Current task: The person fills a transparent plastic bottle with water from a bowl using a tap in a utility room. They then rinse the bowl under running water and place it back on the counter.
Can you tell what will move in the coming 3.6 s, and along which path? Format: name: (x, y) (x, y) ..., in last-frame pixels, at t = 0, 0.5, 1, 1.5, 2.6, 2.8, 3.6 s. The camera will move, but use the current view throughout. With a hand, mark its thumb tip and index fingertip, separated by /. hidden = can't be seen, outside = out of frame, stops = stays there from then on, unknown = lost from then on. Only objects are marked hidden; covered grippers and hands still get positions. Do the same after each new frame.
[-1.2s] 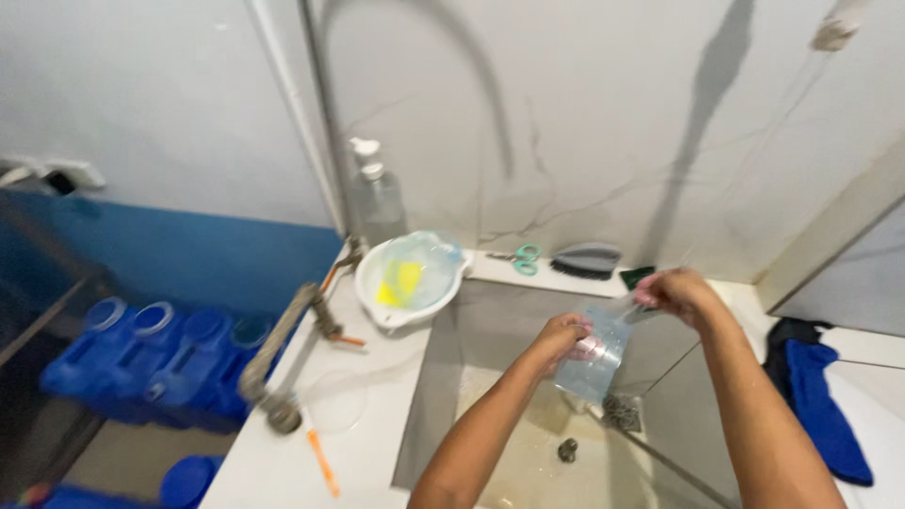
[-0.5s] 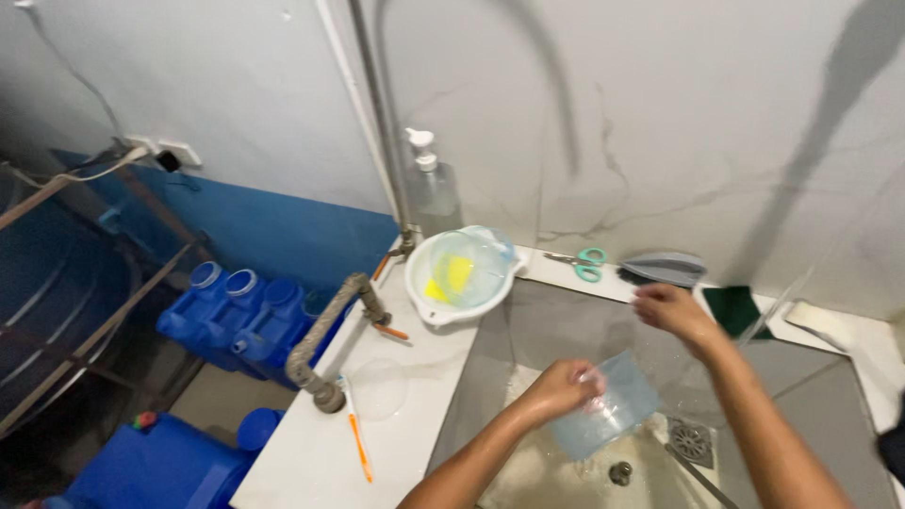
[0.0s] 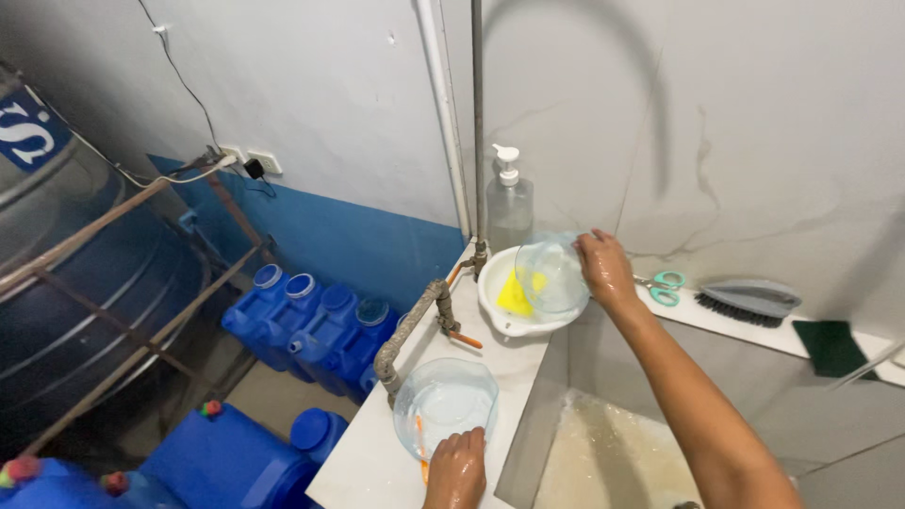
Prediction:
translucent blue pump bottle: (553, 277) (790, 345) (800, 439) (776, 407) (780, 416) (797, 411) (816, 408)
left hand: (484, 443)/(483, 426) (768, 348)/(742, 335) (840, 352)/(828, 372) (792, 352)/(784, 369) (822, 365)/(800, 358) (838, 362)/(809, 360) (832, 360)/(819, 348)
right hand: (583, 246)/(586, 246) (828, 372)/(842, 365) (837, 382)/(843, 365) (792, 354)/(779, 359) (836, 368)/(815, 366) (838, 366)/(823, 370) (809, 393)/(799, 387)

